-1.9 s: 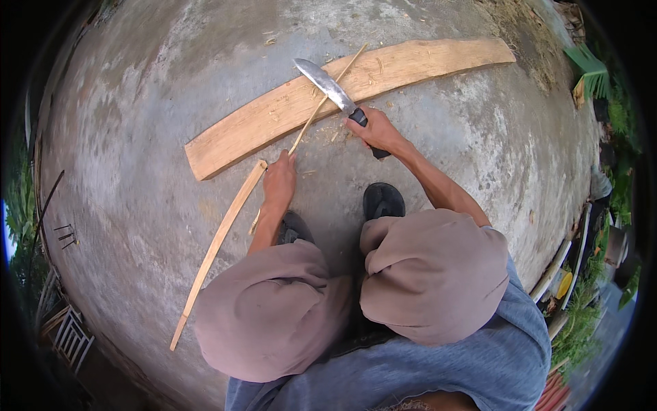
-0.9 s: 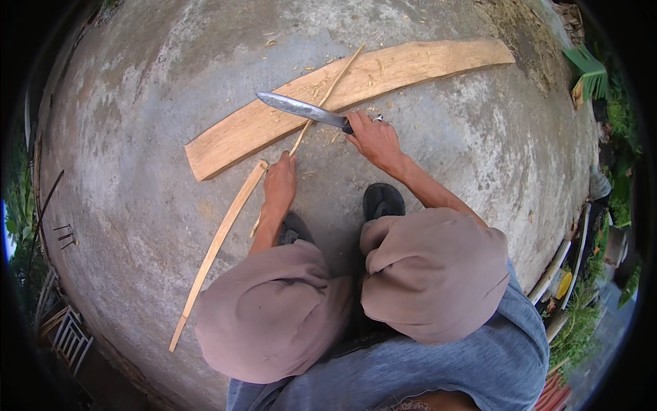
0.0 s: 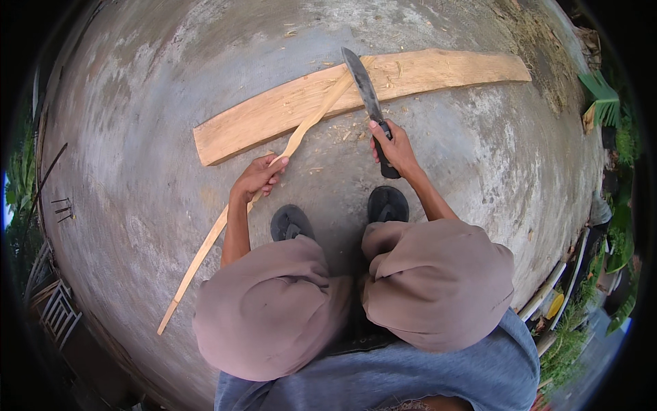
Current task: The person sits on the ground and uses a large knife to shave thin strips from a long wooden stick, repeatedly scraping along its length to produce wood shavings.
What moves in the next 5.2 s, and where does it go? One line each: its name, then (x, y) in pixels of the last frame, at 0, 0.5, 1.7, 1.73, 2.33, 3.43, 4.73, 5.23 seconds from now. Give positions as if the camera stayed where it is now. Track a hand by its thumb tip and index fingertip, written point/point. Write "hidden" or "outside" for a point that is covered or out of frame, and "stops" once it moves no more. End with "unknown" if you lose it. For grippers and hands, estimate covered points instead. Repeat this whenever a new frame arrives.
large knife with black handle: (373, 107) (371, 111) (368, 112) (368, 112) (341, 112) (343, 116) (321, 105) (302, 121)
wavy carved wooden stick: (294, 143) (280, 152) (292, 137) stops
left hand: (288, 158)/(281, 172) (238, 162)/(242, 165) (295, 146)/(288, 130) (295, 145)/(288, 129) (291, 156)/(284, 138) (292, 156)/(286, 140) (290, 147)/(284, 158) (292, 148)/(285, 157)
right hand: (369, 124)/(372, 136) (370, 123)/(369, 135) (363, 128)/(368, 140) (363, 129)/(369, 140) (347, 138)/(363, 139) (348, 140)/(365, 143) (340, 128)/(355, 122) (336, 138)/(348, 124)

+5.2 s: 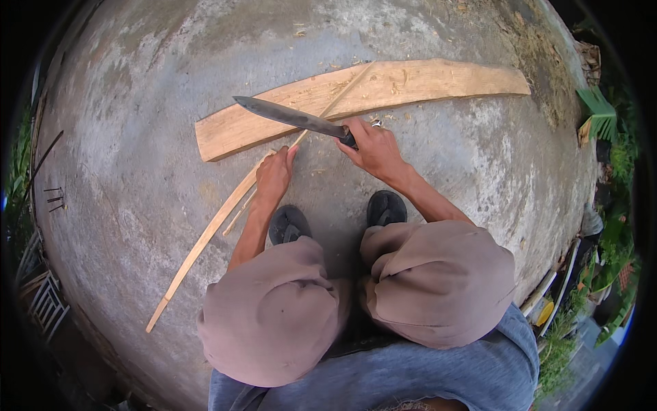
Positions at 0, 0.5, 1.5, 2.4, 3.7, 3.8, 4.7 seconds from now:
large knife with black handle: (308, 122) (304, 134) (347, 108) (361, 101) (354, 105) (356, 107) (303, 131)
right hand: (340, 142)/(353, 129) (339, 148)/(349, 132) (360, 130)/(373, 117) (358, 117)/(366, 125) (348, 121)/(356, 129) (350, 117)/(356, 128) (340, 154)/(346, 135)

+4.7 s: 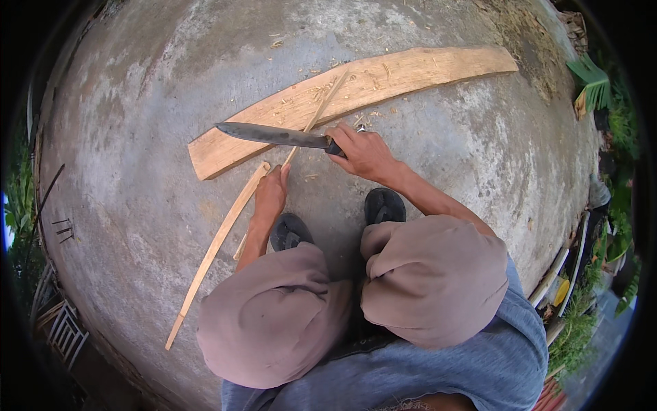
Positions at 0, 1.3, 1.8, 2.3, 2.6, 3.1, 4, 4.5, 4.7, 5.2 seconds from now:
large knife with black handle: (293, 138) (327, 107) (328, 109) (348, 107) (373, 71) (341, 97) (301, 131) (328, 116) (317, 126) (322, 118)
wavy carved wooden stick: (287, 160) (299, 149) (297, 148) (298, 151) (292, 154) (292, 152) (288, 156) (296, 153) (294, 151) (291, 151)
left hand: (288, 167)/(284, 176) (297, 155)/(290, 164) (298, 157)/(292, 166) (295, 160)/(290, 170) (290, 163)/(284, 170) (289, 162)/(284, 170) (287, 166)/(282, 174) (294, 160)/(288, 169) stops
right hand: (332, 156)/(335, 137) (355, 132)/(360, 118) (350, 138)/(357, 123) (352, 130)/(358, 128) (357, 92)/(362, 99) (346, 117)/(360, 114) (336, 150)/(337, 129) (349, 141)/(357, 128) stops

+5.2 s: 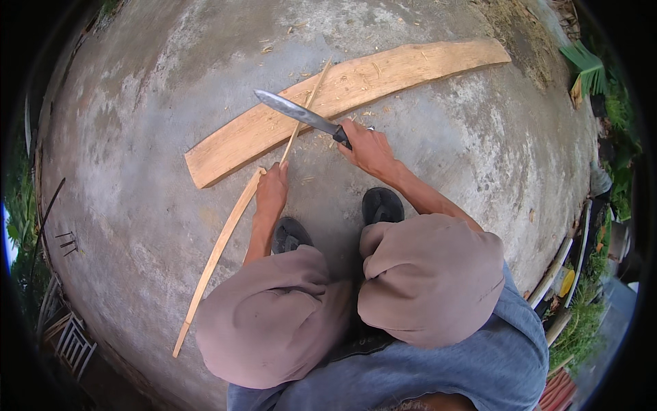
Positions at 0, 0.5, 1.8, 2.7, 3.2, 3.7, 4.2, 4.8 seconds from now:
large knife with black handle: (313, 120) (328, 114) (346, 98) (308, 134) (326, 123) (318, 131) (353, 93) (339, 107)
wavy carved wooden stick: (285, 155) (289, 153) (276, 166) (285, 164) (290, 161) (286, 160) (279, 160) (276, 157)
left hand: (287, 163)/(282, 172) (289, 159)/(284, 169) (276, 173)/(271, 181) (286, 173)/(280, 184) (289, 169)/(284, 179) (288, 169)/(283, 180) (282, 164)/(275, 176) (278, 163)/(272, 176)
right hand: (340, 146)/(348, 131) (349, 140)/(357, 126) (339, 127)/(348, 130) (340, 156)/(341, 134) (351, 149)/(357, 133) (347, 153)/(352, 136) (347, 118)/(356, 120) (345, 132)/(352, 133)

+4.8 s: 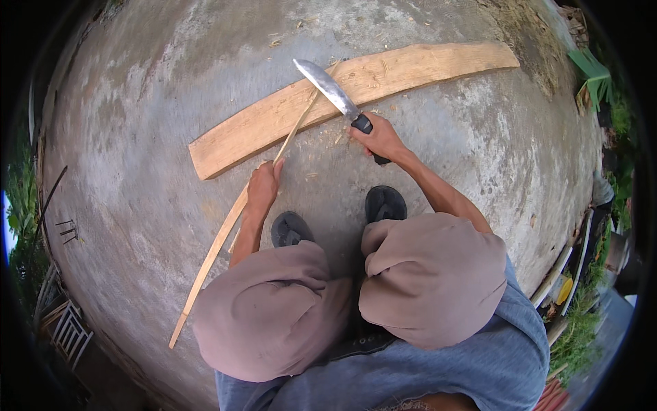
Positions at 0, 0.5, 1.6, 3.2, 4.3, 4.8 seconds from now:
large knife with black handle: (345, 106) (338, 117) (306, 125) (378, 114) (339, 114) (340, 107)
left hand: (282, 160)/(276, 172) (283, 162)/(274, 174) (289, 165)/(283, 178) (289, 169)/(284, 148) (284, 159)/(284, 154) (283, 159)/(282, 155)
right hand: (350, 131)/(357, 131) (350, 137)/(357, 137) (344, 145)/(347, 126) (366, 131)/(373, 137) (346, 131)/(356, 130) (346, 128)/(354, 125)

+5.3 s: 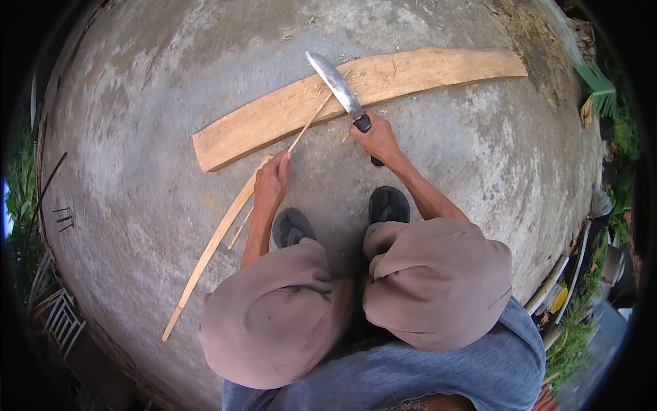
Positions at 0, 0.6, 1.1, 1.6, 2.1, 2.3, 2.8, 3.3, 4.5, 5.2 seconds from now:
large knife with black handle: (350, 105) (331, 109) (326, 120) (343, 108) (343, 101) (360, 91) (350, 102) (347, 103) (337, 125) (337, 122)
wavy carved wooden stick: (292, 149) (299, 153) (300, 151) (298, 150) (292, 146) (292, 146) (292, 147) (291, 147) (303, 157) (304, 157)
left hand: (287, 156)/(286, 153) (298, 157)/(297, 148) (299, 154)/(297, 150) (297, 151)/(298, 153) (289, 150)/(291, 153) (290, 150)/(291, 151) (291, 151)/(289, 153) (290, 152)/(288, 153) (308, 164)/(298, 151) (308, 162)/(301, 152)
right hand: (350, 133)/(359, 131) (351, 140)/(355, 124) (354, 140)/(359, 124) (350, 129)/(362, 120) (348, 119)/(364, 118) (351, 115)/(364, 116) (352, 120)/(365, 117) (352, 122)/(365, 117) (362, 151)/(371, 135) (364, 145)/(370, 133)

